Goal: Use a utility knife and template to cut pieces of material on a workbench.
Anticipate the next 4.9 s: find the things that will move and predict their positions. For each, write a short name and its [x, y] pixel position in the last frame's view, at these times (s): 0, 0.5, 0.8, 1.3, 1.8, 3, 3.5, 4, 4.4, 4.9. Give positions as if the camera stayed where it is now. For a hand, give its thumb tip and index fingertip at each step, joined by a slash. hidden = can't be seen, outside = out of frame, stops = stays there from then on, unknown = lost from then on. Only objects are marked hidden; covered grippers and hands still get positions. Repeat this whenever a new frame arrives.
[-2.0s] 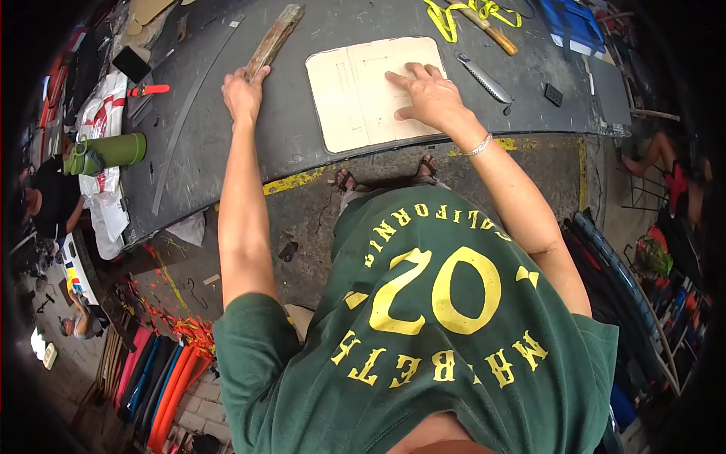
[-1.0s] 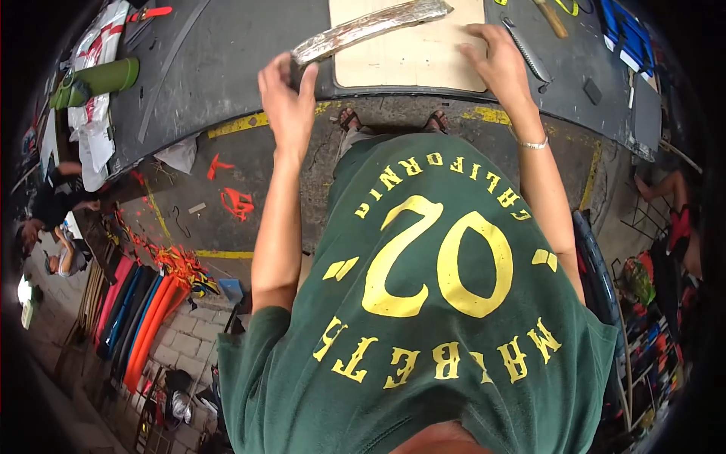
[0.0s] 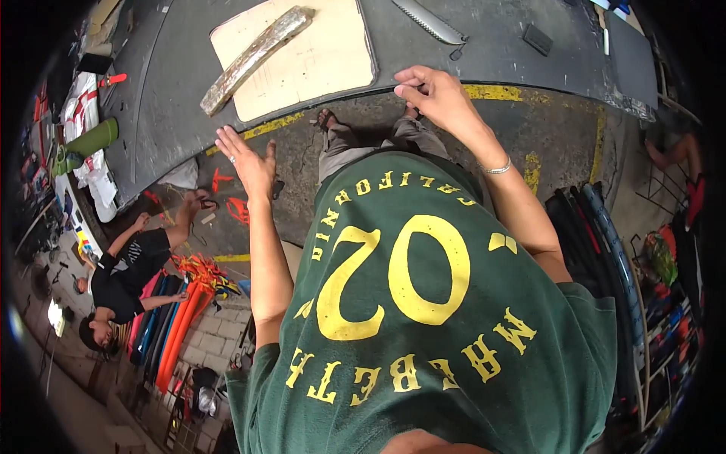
beige cardboard template on dark backing: [297, 54] [297, 54] [281, 67] [309, 39] [307, 43] [323, 42] [311, 56] [323, 60] [297, 60] [297, 60]
silver utility knife: [430, 22] [430, 22] [430, 22] [430, 22] [430, 22] hidden hidden hidden hidden [411, 32]
left hand: [274, 142]/[228, 127] [235, 108]/[233, 106] [260, 82]/[256, 81] [289, 64]/[284, 61] [288, 90]/[282, 85] [281, 134]/[279, 133] [349, 107]/[349, 98] [359, 87]/[356, 80] [329, 103]/[326, 85] [262, 100]/[252, 96]
right hand: [404, 88]/[405, 77] [393, 71]/[393, 64] [397, 40]/[408, 32] [432, 31]/[437, 28] outside [337, 4]/outside outside outside outside [430, 29]/[444, 9]

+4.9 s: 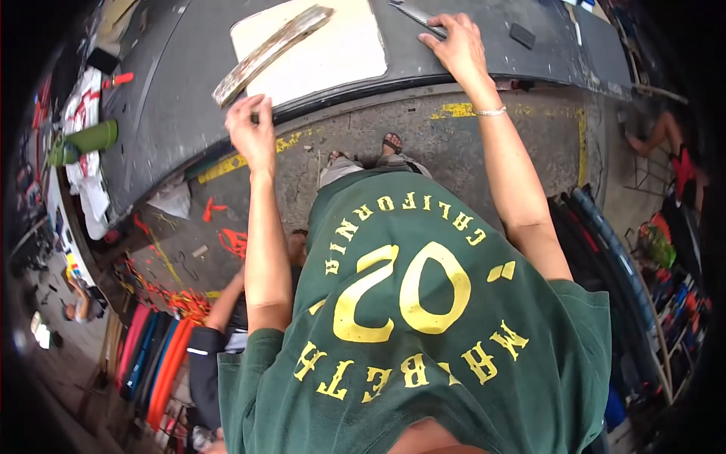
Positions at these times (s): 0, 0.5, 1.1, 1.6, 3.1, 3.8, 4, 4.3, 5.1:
beige cardboard template on dark backing: [311, 48] [310, 44] [303, 48] [305, 51] [385, 44] stops
silver utility knife: [422, 18] [416, 30] [386, 32] [392, 34] [382, 69] [381, 71] [381, 71] [381, 74] [375, 77]
left hand: [270, 101]/[260, 98] [256, 100]/[242, 102] [250, 101]/[243, 103] [251, 102]/[244, 102] [362, 52]/[359, 45] [363, 57]/[360, 49] [363, 57]/[361, 48] [363, 58]/[363, 49] [361, 62]/[354, 52]
right hand: [425, 35]/[435, 17] [413, 42]/[421, 29] [384, 50]/[395, 37] [390, 49]/[400, 40] [384, 75]/[388, 68] [385, 78]/[385, 69] [385, 79]/[386, 71] [386, 81]/[386, 74] [380, 86]/[386, 81]

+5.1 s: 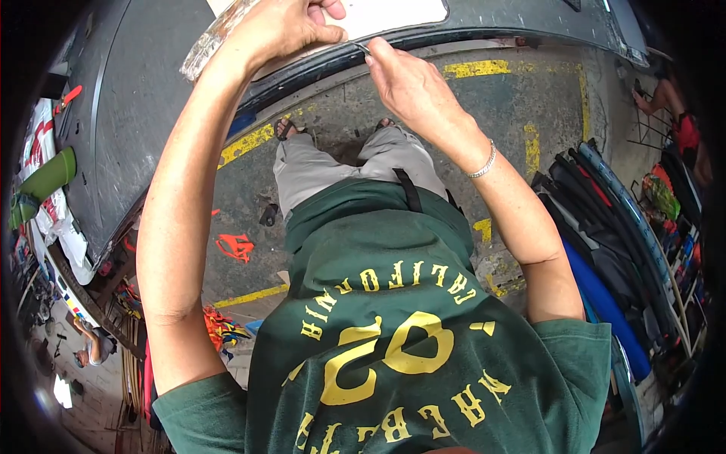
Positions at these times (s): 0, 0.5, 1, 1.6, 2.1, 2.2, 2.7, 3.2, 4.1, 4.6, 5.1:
silver utility knife: [365, 51] [365, 55] [363, 55] [407, 137] [438, 96] [444, 96] [437, 95] [433, 91] [411, 142] [460, 144] [448, 85]
left hand: [344, 34]/[332, 19] [344, 37]/[334, 21] [341, 35]/[334, 18] [423, 73]/[438, 67] [428, 88]/[460, 83] [428, 89]/[461, 84] [431, 89]/[463, 85] [427, 90]/[460, 85] [428, 88]/[457, 83] [438, 77]/[441, 69] [425, 68]/[423, 45]
right hand: [375, 64]/[383, 57] [374, 68]/[381, 59] [374, 69]/[380, 60] [435, 106]/[410, 105] [450, 102]/[421, 101] [454, 104]/[425, 100] [456, 99]/[420, 102] [446, 96]/[414, 99] [458, 99]/[425, 106] [457, 144]/[459, 136] [452, 97]/[458, 86]

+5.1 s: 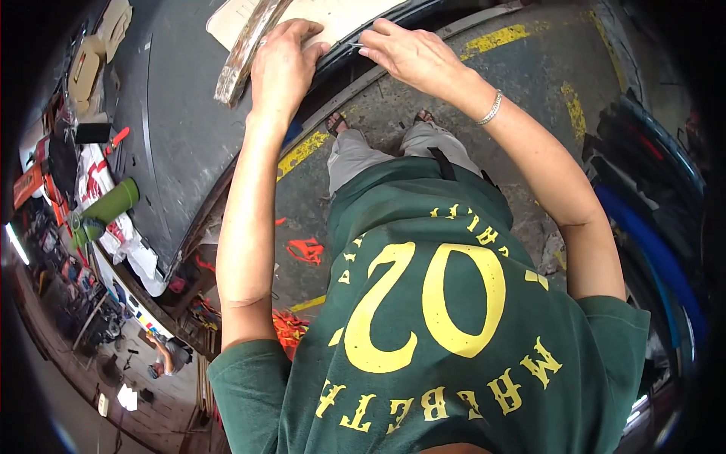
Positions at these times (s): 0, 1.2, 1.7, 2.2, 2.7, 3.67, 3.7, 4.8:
beige cardboard template on dark backing: [304, 9] [304, 9] [323, 16] [330, 13] [309, 8] [272, 21] [272, 21] [242, 51]
silver utility knife: [363, 47] [413, 85] [381, 98] [354, 97] [347, 95] [376, 77] [376, 76] outside
left hand: [328, 43]/[319, 28] [321, 41]/[313, 26] outside outside outside outside outside [227, 117]/[234, 119]
right hand: [370, 54]/[376, 43] [403, 89]/[412, 89] [360, 110]/[367, 111] [327, 84]/[342, 89] [313, 87]/[338, 93] [345, 62]/[364, 67] [345, 62]/[364, 66] outside

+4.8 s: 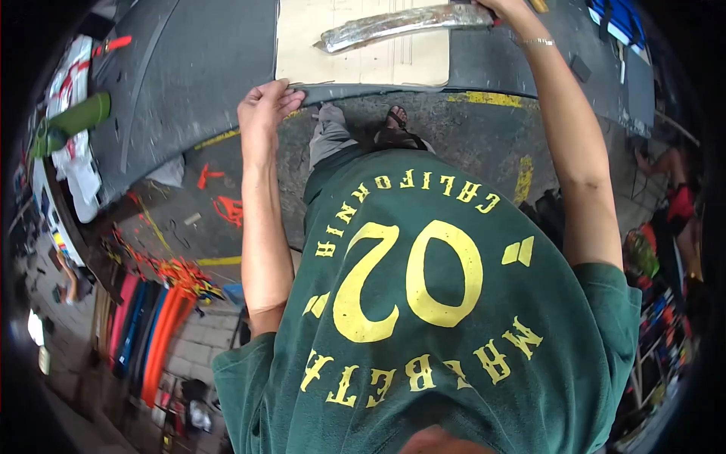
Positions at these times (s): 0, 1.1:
left hand: [286, 82]/[286, 86] [292, 88]/[269, 91]
right hand: outside [449, 12]/outside

